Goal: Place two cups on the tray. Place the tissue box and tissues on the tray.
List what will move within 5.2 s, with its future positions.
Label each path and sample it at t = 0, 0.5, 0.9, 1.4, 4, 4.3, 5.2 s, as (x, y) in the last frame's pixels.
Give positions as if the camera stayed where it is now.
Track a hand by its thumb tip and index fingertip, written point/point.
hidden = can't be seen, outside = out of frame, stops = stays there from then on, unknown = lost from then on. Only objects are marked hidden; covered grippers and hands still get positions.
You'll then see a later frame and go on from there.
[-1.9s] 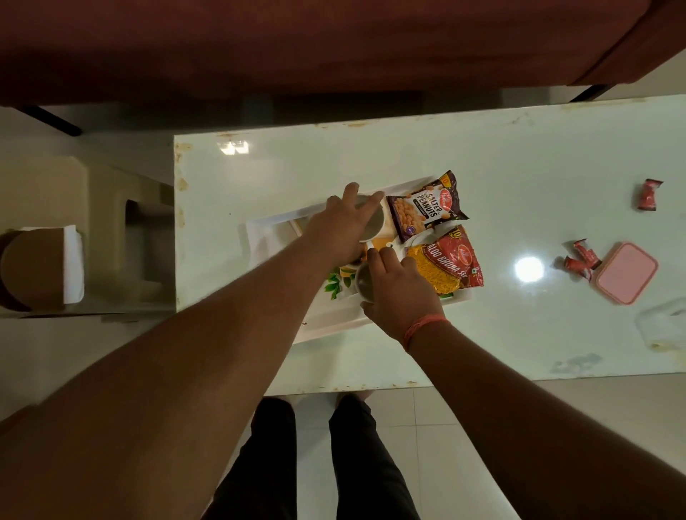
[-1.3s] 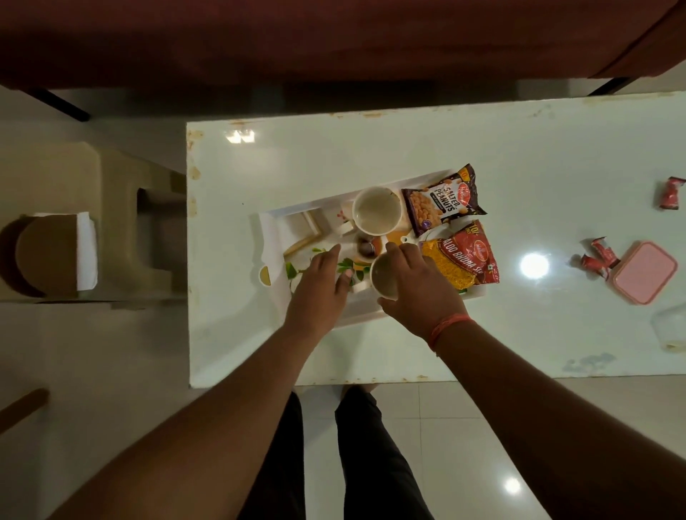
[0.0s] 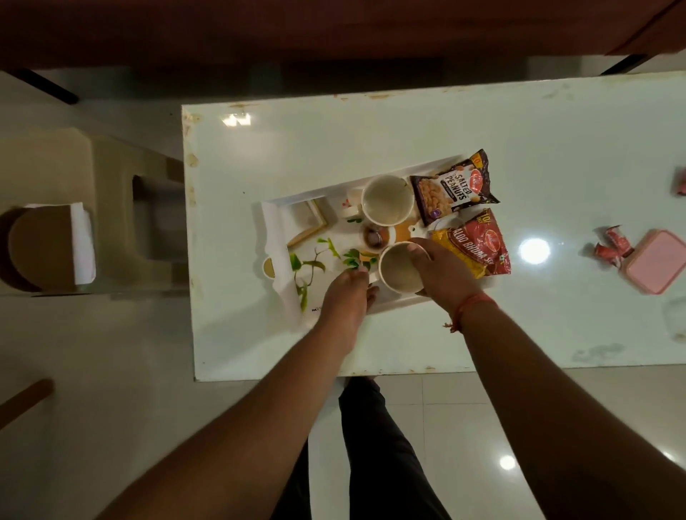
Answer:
brown wooden tissue holder: (38, 249) (38, 249) (38, 249) (38, 249) (306, 254) stops
left hand: (362, 272)/(372, 274) (361, 262)/(370, 269) (310, 255)/(320, 262) (94, 221)/(120, 225) unknown
right hand: (412, 244)/(406, 242) (416, 248)/(407, 244) (400, 232)/(410, 219) (136, 230)/(174, 210) (290, 286)/(316, 240) (231, 283)/(239, 234) (77, 245)/(102, 238)

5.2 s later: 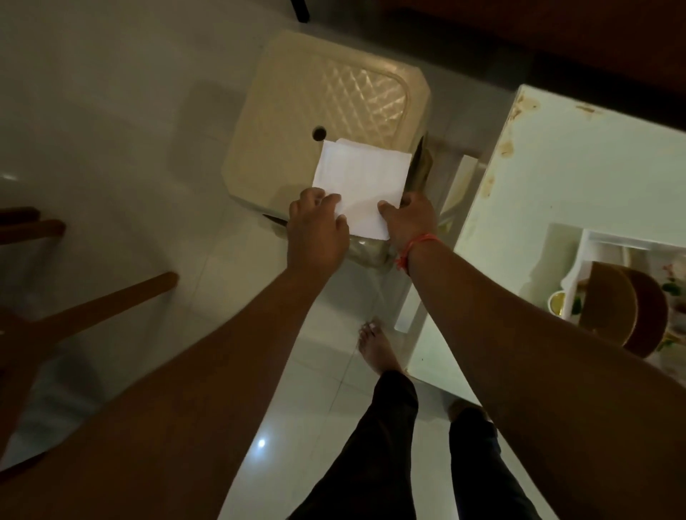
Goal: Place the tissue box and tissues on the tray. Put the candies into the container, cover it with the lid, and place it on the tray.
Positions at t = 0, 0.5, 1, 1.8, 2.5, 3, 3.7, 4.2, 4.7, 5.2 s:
white tissues: (361, 187) (431, 299) (574, 329) (670, 332) (682, 331) outside (671, 331) (643, 330) outside outside
left hand: (338, 216)/(334, 197) (392, 282)/(401, 286) (527, 314)/(528, 309) (634, 334)/(643, 336) (679, 330)/(678, 347) outside (678, 287)/outside (663, 280)/(662, 272) (662, 272)/(633, 260) (588, 295)/(573, 279)
right hand: (380, 198)/(392, 198) (453, 304)/(445, 290) (593, 324)/(586, 304) (625, 375)/(627, 342) (657, 387)/(650, 344) (683, 385)/outside (657, 385)/(666, 357) (630, 370)/(635, 366) (623, 375)/(648, 370) outside

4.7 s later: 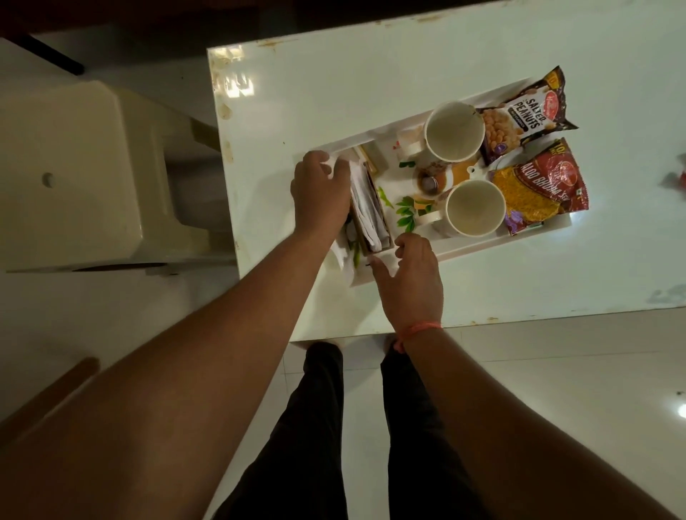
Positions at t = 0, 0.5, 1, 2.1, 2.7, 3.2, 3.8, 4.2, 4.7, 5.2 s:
white printed serving tray: (434, 184) (434, 184) (433, 189) (464, 171) (467, 169) (433, 163) stops
red wrapped candy: hidden outside outside outside outside outside outside (681, 199) outside outside
left hand: (343, 158)/(333, 157) (309, 205)/(305, 197) (305, 178)/(318, 189) (346, 128)/(352, 147) (381, 126)/(357, 105) (667, 141)/(677, 104) outside outside/(674, 194) outside outside
right hand: (373, 257)/(395, 242) (502, 199)/(505, 194) (589, 105)/(548, 149) (636, 105)/(590, 149) (638, 122)/(641, 136) outside outside outside outside outside

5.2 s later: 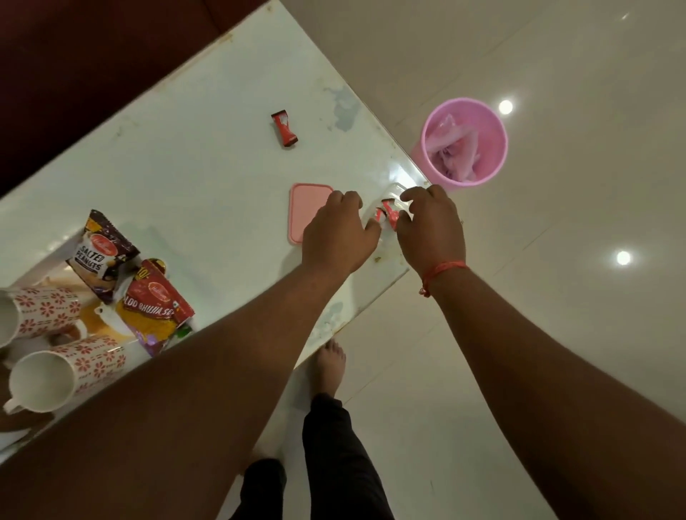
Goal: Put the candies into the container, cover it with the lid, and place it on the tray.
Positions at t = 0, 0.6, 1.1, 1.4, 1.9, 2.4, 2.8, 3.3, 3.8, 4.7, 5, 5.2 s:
red wrapped candy: (377, 217) (282, 236) (202, 252) (202, 252) (202, 252) (202, 252) (202, 252) (202, 252) hidden hidden hidden hidden
red wrapped candy: (391, 212) (317, 225) (254, 237) (216, 243) (216, 243) (216, 243) (216, 243) (216, 243) hidden hidden hidden hidden
red wrapped candy: (284, 129) (273, 131) (390, 205) (194, 227) (194, 227) (194, 227) (194, 227) (194, 227) hidden hidden hidden hidden
clear plastic container: (388, 218) (388, 218) (388, 218) (394, 218) (294, 203) (223, 227) (217, 230) (214, 232) stops
pink lid: (309, 211) (309, 211) (309, 211) (309, 211) (309, 211) (309, 211) (301, 208) (278, 226) (207, 233) stops
left hand: (379, 215)/(359, 198) (256, 232)/(248, 223) (332, 223)/(332, 211) (372, 224)/(367, 201) (268, 220)/(267, 205) (194, 252)/(195, 245) (172, 249)/(163, 231) (223, 269)/(230, 251) (176, 246)/(174, 235) (176, 234)/(171, 223) stops
right hand: (405, 213)/(403, 196) (299, 153)/(279, 136) (389, 225)/(384, 207) (411, 226)/(432, 214) (319, 221)/(317, 191) (246, 232)/(234, 207) (283, 213)/(303, 173) (262, 237)/(271, 195) (215, 222)/(217, 190) (211, 225)/(198, 185) (211, 227)/(198, 187) (214, 230)/(197, 188)

